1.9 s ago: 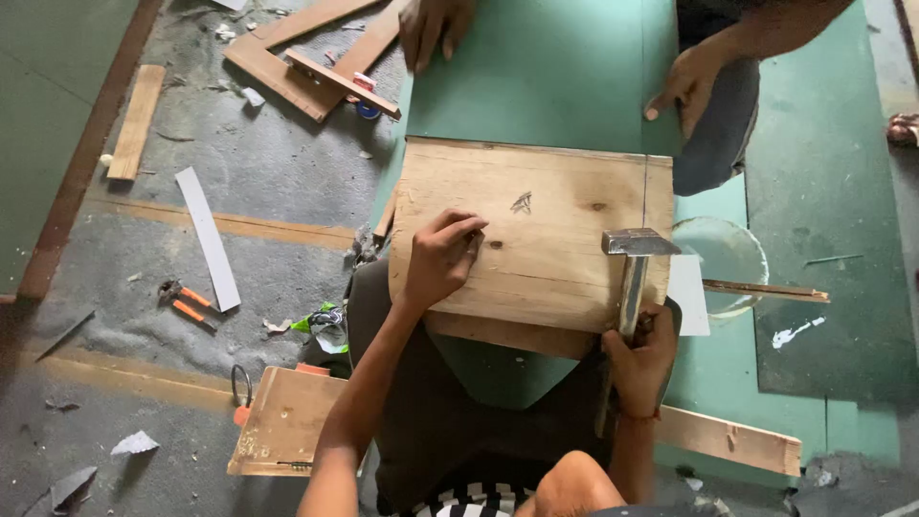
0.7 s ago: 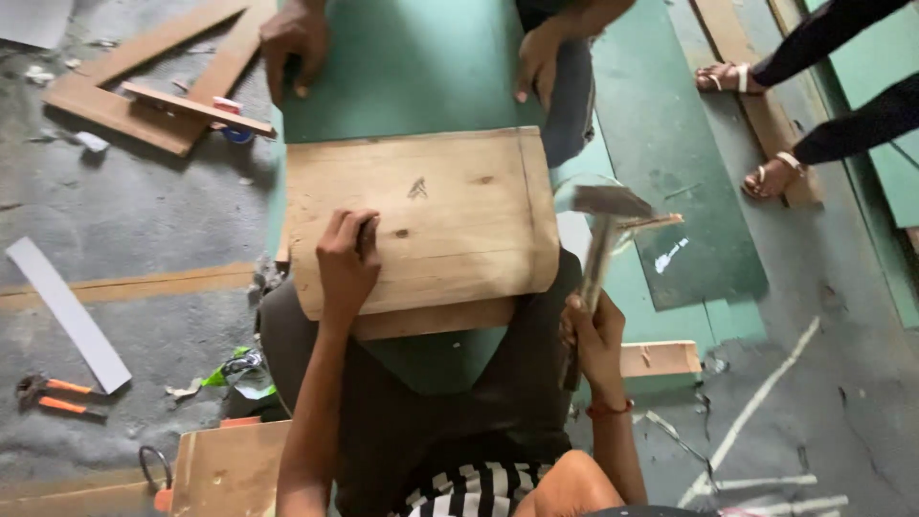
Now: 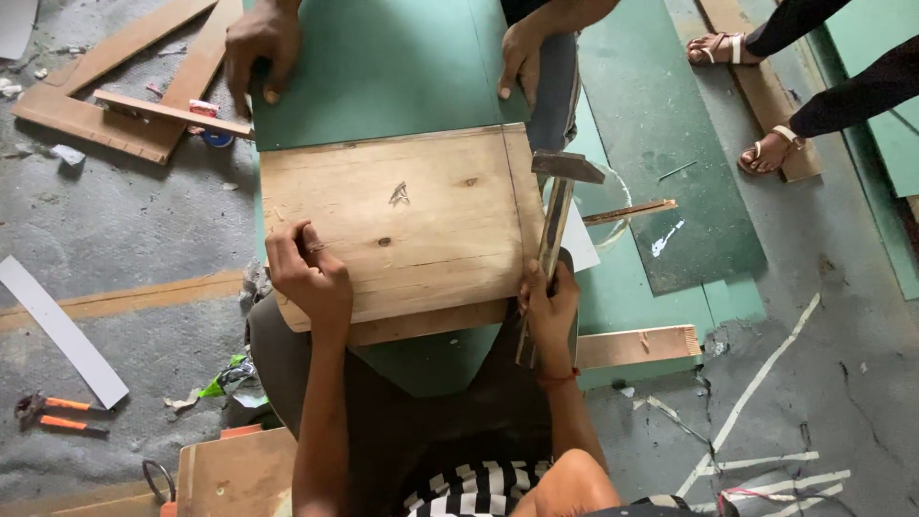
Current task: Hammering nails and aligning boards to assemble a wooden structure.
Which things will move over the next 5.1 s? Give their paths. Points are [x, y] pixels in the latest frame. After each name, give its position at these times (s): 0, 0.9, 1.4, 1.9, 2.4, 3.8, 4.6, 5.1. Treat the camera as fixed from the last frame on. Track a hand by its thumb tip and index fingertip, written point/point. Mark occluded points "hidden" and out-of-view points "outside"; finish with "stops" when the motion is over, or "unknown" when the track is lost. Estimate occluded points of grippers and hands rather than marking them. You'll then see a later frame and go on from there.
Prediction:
wooden-handled hammer: [551, 241] [606, 197] [587, 282] [577, 295] [570, 295] [562, 288] stops
left hand: [307, 228]/[307, 224] [325, 230]/[327, 235] [338, 238]/[336, 245] [366, 245]/[366, 251] [382, 245]/[379, 248] [509, 148]/[512, 147] [511, 149]/[515, 146] [523, 149]/[515, 147]
right hand: [531, 260]/[528, 275] [604, 218]/[613, 238] [582, 301]/[586, 320] [574, 321]/[574, 334] [563, 318]/[562, 329] [557, 307]/[545, 299] stops

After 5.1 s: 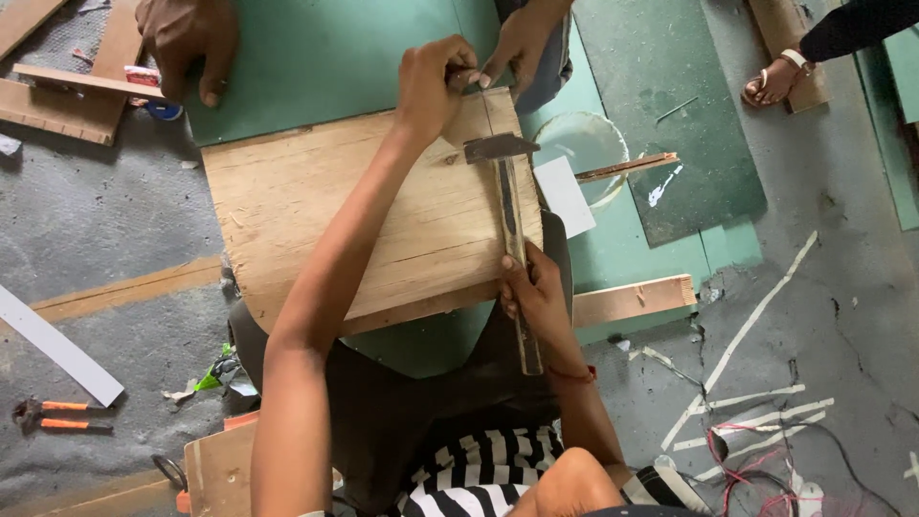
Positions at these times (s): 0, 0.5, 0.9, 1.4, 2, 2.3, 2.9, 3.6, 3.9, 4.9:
wooden-handled hammer: [513, 234] [506, 235] [513, 238] [522, 239] [522, 241] [525, 242] [526, 247] [566, 139] [575, 126] [558, 141]
small metal nail: [472, 76] [476, 80] [479, 83] [468, 83] [473, 84] [473, 78] [477, 84] [478, 97] [479, 90] [471, 104]
left hand: [476, 68]/[466, 65] [477, 66]/[479, 65] [471, 75]/[477, 63] [464, 69]/[461, 58] [466, 75]/[461, 66] [464, 65]/[454, 56] [468, 76]/[463, 63] [468, 94]/[465, 66] [469, 81]/[460, 48] [466, 95]/[456, 72]
right hand: [504, 255]/[495, 241] [501, 259]/[492, 248] [510, 261]/[499, 249] [518, 263]/[507, 253] [520, 263]/[507, 253] [523, 264]/[511, 251] [521, 268]/[509, 251] [572, 172]/[588, 177] [583, 154]/[602, 163] [564, 176]/[583, 184]

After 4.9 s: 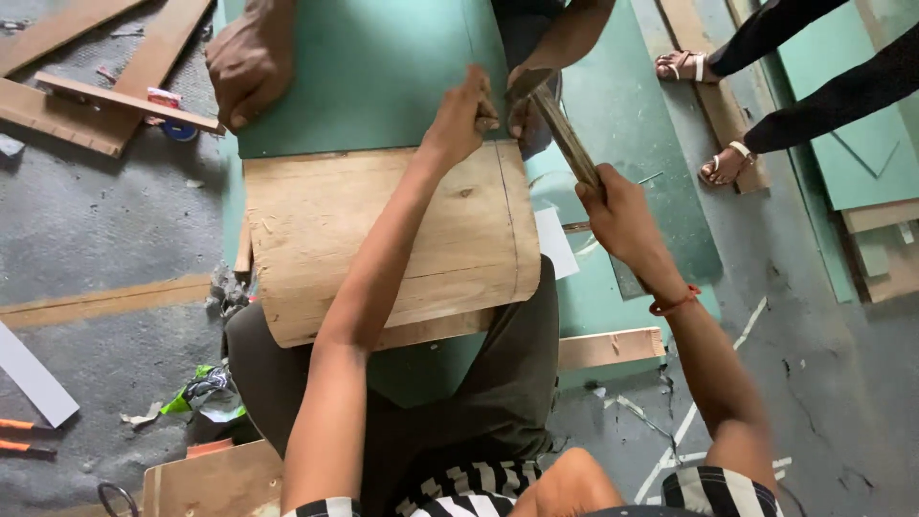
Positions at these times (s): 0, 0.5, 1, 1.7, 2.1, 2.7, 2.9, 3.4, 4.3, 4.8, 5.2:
wooden-handled hammer: [574, 154] [562, 155] [593, 144] [590, 151] [605, 154] [572, 160] [578, 166] [566, 169] [581, 160] [563, 167] [605, 257]
left hand: [487, 112]/[480, 91] [488, 135]/[478, 87] [493, 136]/[490, 91] [494, 141]/[494, 93] [495, 138]/[499, 92] [493, 144]/[500, 99] [495, 141]/[499, 96] [497, 141]/[502, 95] [492, 143]/[496, 99] [489, 145]/[495, 102] [441, 167]/[445, 135]
right hand: [580, 185]/[594, 193] [571, 184]/[590, 192] [592, 179]/[607, 188] [591, 187]/[608, 192] [599, 189]/[615, 202] [577, 188]/[590, 198] [579, 206]/[588, 211] [574, 196]/[588, 208] [588, 191]/[589, 190] [564, 195]/[578, 197] [591, 277]/[589, 284]

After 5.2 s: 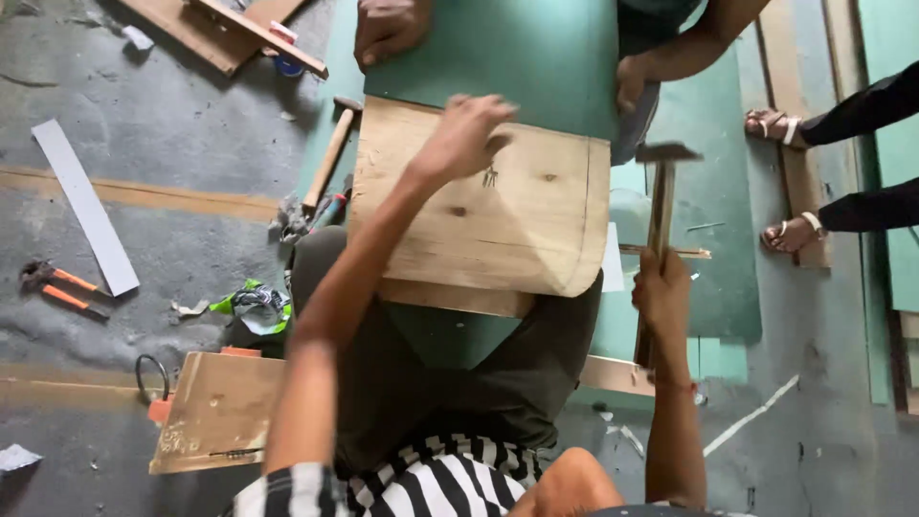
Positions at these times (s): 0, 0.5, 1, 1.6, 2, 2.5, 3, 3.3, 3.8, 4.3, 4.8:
wooden-handled hammer: [659, 234] [622, 297] [611, 311] [619, 303] [639, 220] [602, 202] [607, 191] [611, 185] [612, 190] [616, 189] [620, 190]
small metal nail: hidden hidden hidden [430, 142] [430, 148] [430, 156] [431, 164] [425, 155] [414, 94] [416, 55] [405, 56]
left hand: [513, 142]/[517, 114] [454, 157]/[444, 150] [434, 144]/[439, 130] [424, 152]/[432, 140] [431, 155]/[448, 147] [441, 137]/[447, 135] [440, 161]/[430, 161] [427, 155]/[423, 151] [398, 96]/[411, 97] [428, 50]/[420, 42] [415, 48]/[417, 45]
right hand: [645, 252]/[642, 260] [611, 311]/[612, 327] [602, 321]/[602, 337] [610, 311]/[610, 324] [630, 241]/[630, 255] [599, 232]/[608, 235] [610, 229]/[621, 231] [614, 228]/[628, 228] stops

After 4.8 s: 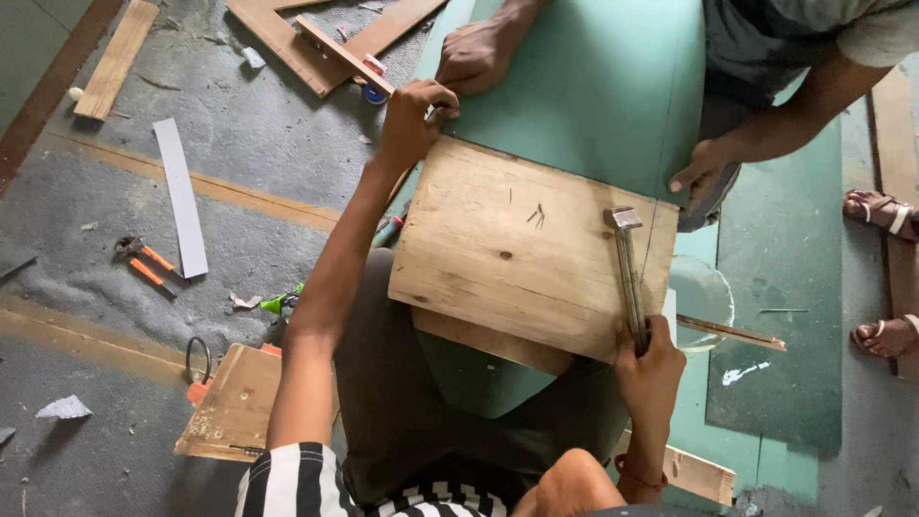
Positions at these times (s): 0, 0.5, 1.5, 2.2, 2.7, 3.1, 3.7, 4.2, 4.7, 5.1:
wooden-handled hammer: [632, 284] [632, 287] [629, 289] [591, 195] [537, 174] [538, 169] [523, 164] [542, 163] [542, 160] [529, 149]
left hand: [452, 108]/[454, 106] [448, 112]/[455, 102] [458, 106]/[449, 91] [458, 109]/[445, 95] [453, 115]/[441, 98] [448, 125]/[439, 107] [444, 127]/[434, 109] [444, 118]/[428, 98] [444, 121]/[431, 103] [450, 117]/[430, 104]
right hand: [621, 326]/[637, 329] [621, 327]/[640, 333] [619, 328]/[639, 330] [590, 229]/[596, 241] [537, 194]/[546, 206] [541, 194]/[550, 212] [532, 185]/[548, 200] [543, 180]/[554, 204] [544, 181]/[556, 206] [538, 178]/[551, 197]

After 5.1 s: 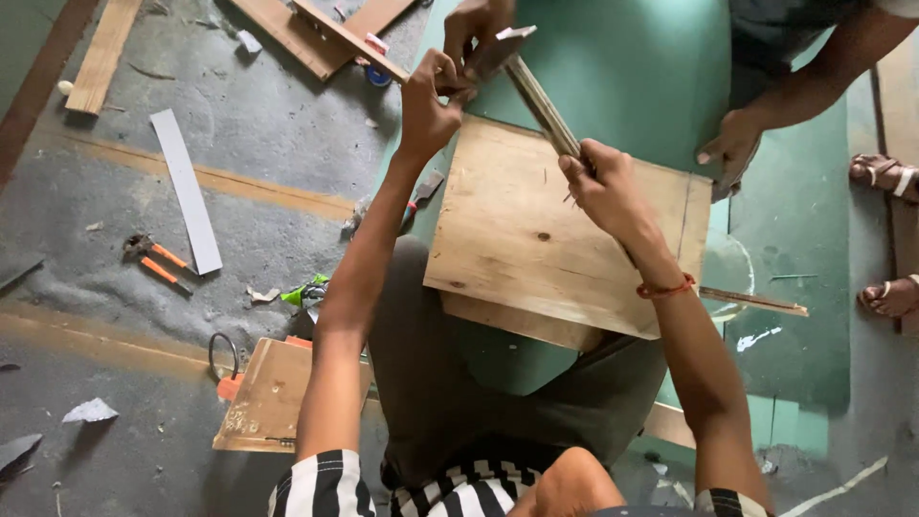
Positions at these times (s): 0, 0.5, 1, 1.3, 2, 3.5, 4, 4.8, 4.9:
wooden-handled hammer: [554, 126] [556, 125] [553, 128] [557, 134] [556, 115] [587, 104] [568, 114] [553, 137] [563, 130]
left hand: [470, 91]/[453, 76] [468, 90]/[454, 75] [472, 88]/[452, 69] [474, 94]/[455, 74] [472, 117]/[466, 103] [471, 108]/[468, 94] [476, 108]/[474, 123] [470, 113]/[460, 142] [472, 115]/[467, 120]
right hand: [562, 157]/[573, 176] [567, 150]/[585, 167] [566, 152]/[583, 173] [567, 158]/[584, 177] [568, 138]/[575, 161] [578, 131]/[583, 153] [570, 140]/[584, 158] [569, 161]/[587, 161] [575, 159]/[592, 161]

